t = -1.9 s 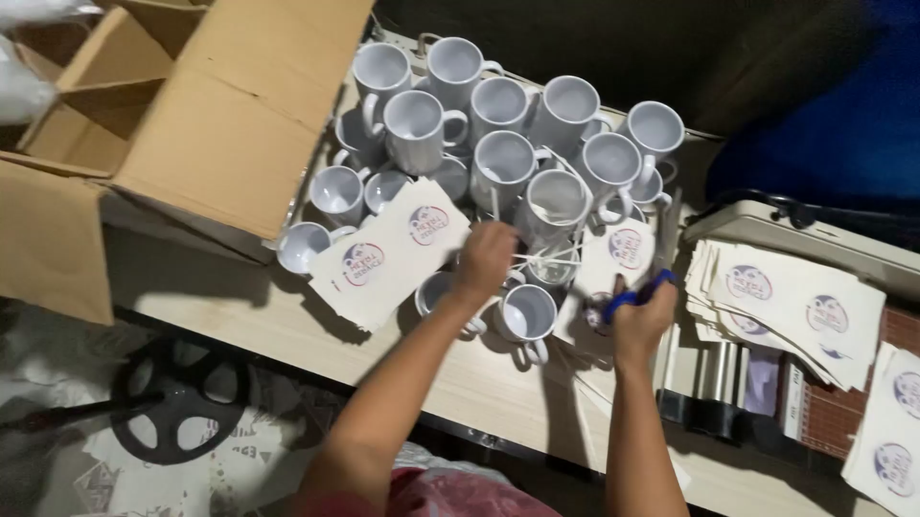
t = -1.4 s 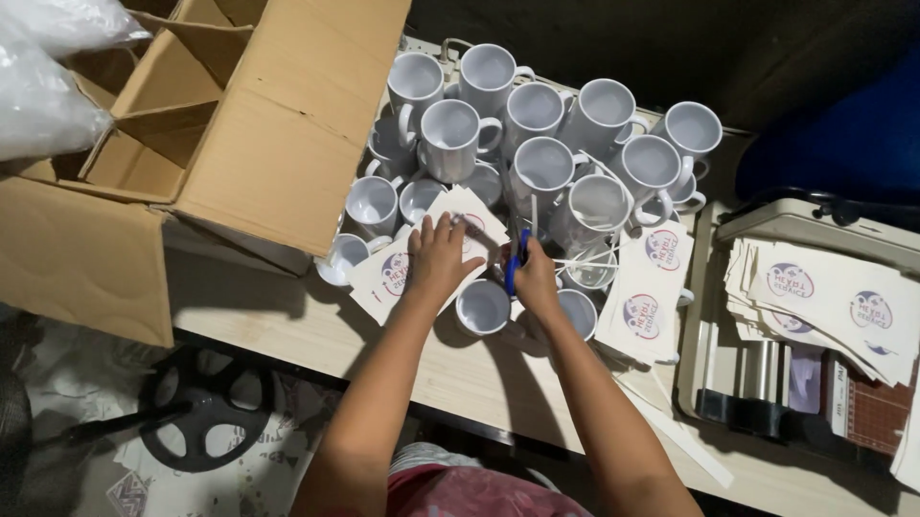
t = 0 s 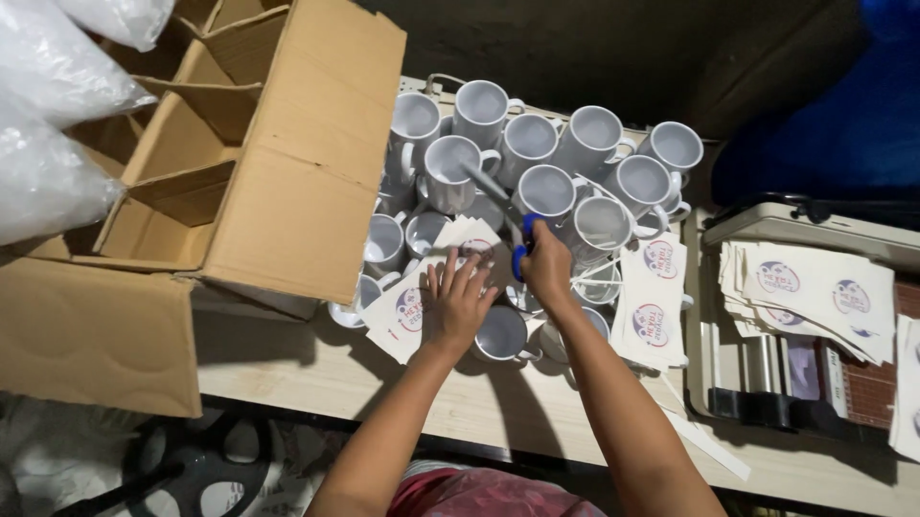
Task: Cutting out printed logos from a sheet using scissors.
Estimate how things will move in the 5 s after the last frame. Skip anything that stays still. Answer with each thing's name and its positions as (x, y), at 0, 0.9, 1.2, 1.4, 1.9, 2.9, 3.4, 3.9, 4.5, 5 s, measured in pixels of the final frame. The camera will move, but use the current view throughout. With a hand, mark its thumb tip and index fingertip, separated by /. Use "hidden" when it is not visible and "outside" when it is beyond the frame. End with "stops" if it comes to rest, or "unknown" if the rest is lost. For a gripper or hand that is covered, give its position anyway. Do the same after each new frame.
blue-handled scissors: (516, 223) (521, 241) (518, 237) (514, 234) (584, 242) (606, 297) (604, 294) (595, 295) (609, 264) (560, 324)
paper sheet with two logos: (428, 292) (433, 288) (434, 288) (433, 289) (489, 229) (537, 207) (543, 225) (532, 248) (523, 248) (531, 184)
left hand: (493, 291)/(483, 269) (481, 284)/(473, 274) (485, 290)/(473, 275) (486, 292)/(475, 272) (552, 312)/(536, 293) (561, 218)/(570, 227) (559, 234)/(567, 248) (548, 257)/(551, 274) (515, 286)/(517, 272) (519, 206)/(518, 195)
right hand: (525, 244)/(530, 232) (503, 253)/(516, 251) (506, 248)/(512, 241) (493, 247)/(510, 243) (566, 236)/(570, 231) (607, 332)/(582, 327) (597, 321)/(580, 322) (585, 318)/(571, 327) (571, 291)/(577, 285) (558, 366)/(538, 347)

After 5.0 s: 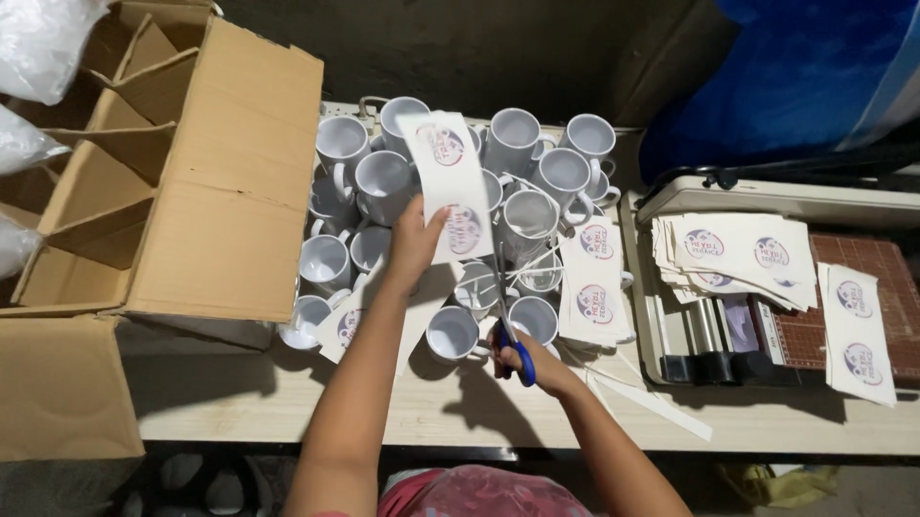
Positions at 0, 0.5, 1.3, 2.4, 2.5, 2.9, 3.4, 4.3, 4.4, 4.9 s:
blue-handled scissors: (505, 316) (506, 303) (513, 299) (523, 295) (523, 297) (532, 310) (540, 297) (549, 247) (563, 233) (581, 225)
paper sheet with two logos: (453, 187) (468, 169) (478, 168) (492, 195) (494, 198) (504, 220) (511, 237) (475, 267) (472, 287) (466, 235)
left hand: (448, 209)/(447, 200) (454, 202)/(448, 204) (463, 205)/(458, 209) (479, 228)/(480, 224) (478, 228)/(481, 222) (486, 246)/(488, 244) (493, 264)/(493, 256) (451, 277)/(458, 262) (446, 291)/(457, 277) (479, 273)/(483, 294)
right hand: (506, 354)/(490, 342) (509, 333)/(491, 330) (513, 328)/(503, 331) (503, 309)/(508, 321) (505, 309)/(510, 321) (513, 300)/(509, 311) (517, 281)/(507, 284) (550, 264)/(525, 280) (545, 255)/(534, 264) (541, 245)/(546, 242)

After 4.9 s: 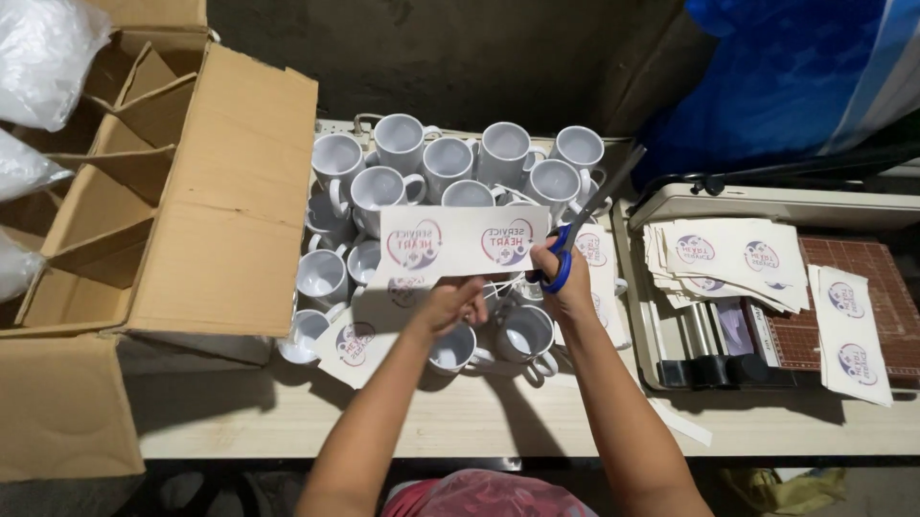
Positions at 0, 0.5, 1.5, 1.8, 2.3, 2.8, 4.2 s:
blue-handled scissors: (575, 230) (525, 296) (524, 287) (521, 291) (513, 296) (524, 279) (508, 294)
paper sheet with two logos: (463, 241) (439, 214) (451, 233) (450, 240) (435, 258) (464, 217) (473, 199)
left hand: (477, 280)/(481, 301) (470, 220)/(475, 234) (478, 243)/(478, 273) (475, 249)/(474, 277) (450, 273)/(442, 300) (449, 239)/(443, 248) (453, 223)/(447, 241)
right hand: (536, 249)/(542, 247) (524, 330)/(503, 313) (520, 307)/(510, 316) (509, 311)/(509, 324) (505, 312)/(504, 328) (501, 300)/(506, 297) (497, 318)/(499, 328)

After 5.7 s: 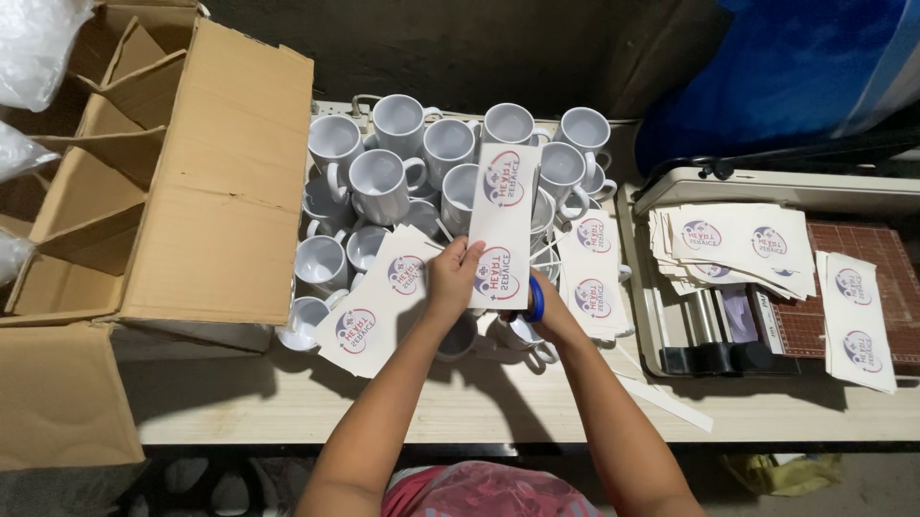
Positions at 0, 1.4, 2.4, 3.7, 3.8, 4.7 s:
blue-handled scissors: (535, 292) (678, 276) (515, 279) (480, 265) stops
paper sheet with two logos: (502, 225) (632, 257) (602, 272) stops
left hand: (481, 245)/(482, 252) (603, 299)/(595, 260) (446, 295)/(421, 267) (458, 291)/(430, 266) (461, 285)/(428, 264) (445, 272)/(428, 269)
right hand: (509, 277)/(500, 278) (641, 282)/(652, 278) (505, 286)/(508, 277) (460, 278)/(465, 269) stops

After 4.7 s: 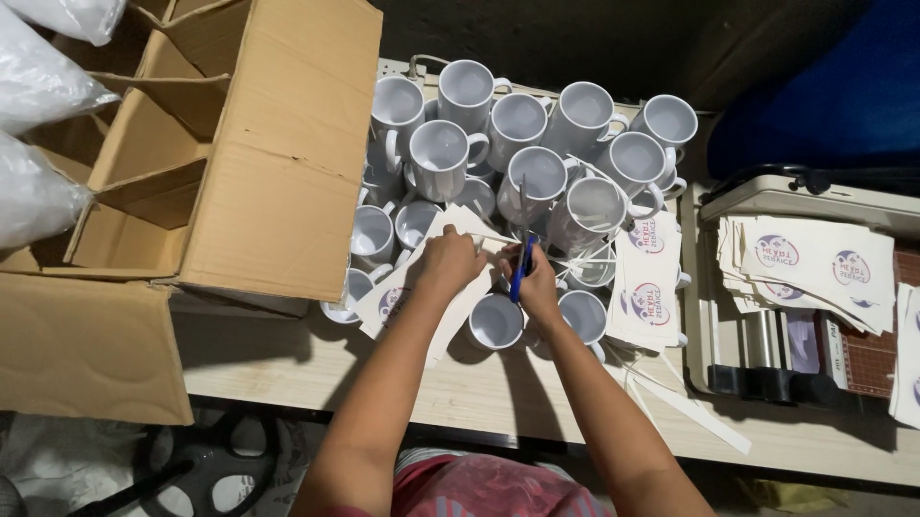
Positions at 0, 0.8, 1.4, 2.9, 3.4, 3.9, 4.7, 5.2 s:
blue-handled scissors: (523, 248) (518, 248) (532, 242) (674, 230) (615, 283) (584, 289) (577, 276) (575, 279)
paper sheet with two logos: (427, 277) (423, 278) (456, 262) (529, 206) (514, 190) (502, 193) (510, 203) (500, 212)
left hand: (483, 254)/(465, 248) (475, 260)/(462, 254) (503, 292)/(504, 271) (536, 218)/(547, 220) (517, 208)/(525, 213) (510, 208)/(522, 212) (513, 218)/(525, 222) (489, 227)/(489, 232)
right hand: (501, 261)/(508, 249) (494, 262)/(499, 254) (514, 254)/(520, 243) (633, 245)/(637, 240) (583, 306)/(585, 297) (587, 320)/(561, 318) (566, 290)/(558, 304) (581, 286)/(556, 300)

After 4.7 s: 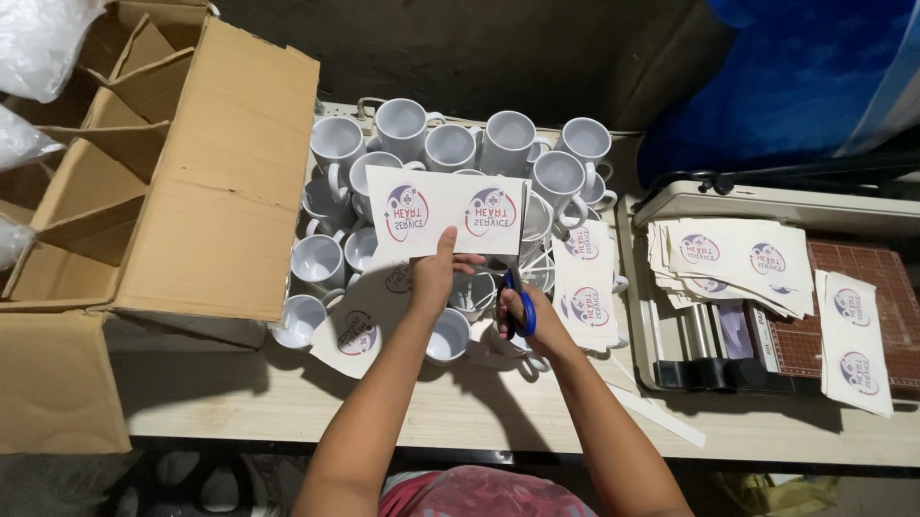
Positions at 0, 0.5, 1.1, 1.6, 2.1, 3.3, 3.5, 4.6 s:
blue-handled scissors: (516, 276) (513, 279) (543, 253) (503, 299) (504, 295) (541, 294) (538, 293) (566, 241)
paper sheet with two logos: (447, 214) (442, 224) (479, 217) (453, 168) (460, 170) (510, 219) (510, 222) (476, 282)
left hand: (450, 227)/(465, 232) (432, 239)/(435, 244) (463, 240)/(462, 239) (438, 201)/(436, 208) (442, 201)/(440, 215) (484, 238)/(490, 245) (485, 240)/(491, 245) (426, 266)/(447, 270)
right hand: (505, 289)/(503, 305) (517, 283)/(500, 300) (511, 276)/(516, 272) (512, 337)/(489, 329) (495, 320)/(498, 330) (512, 281)/(506, 289) (516, 280)/(506, 277) (540, 256)/(537, 255)

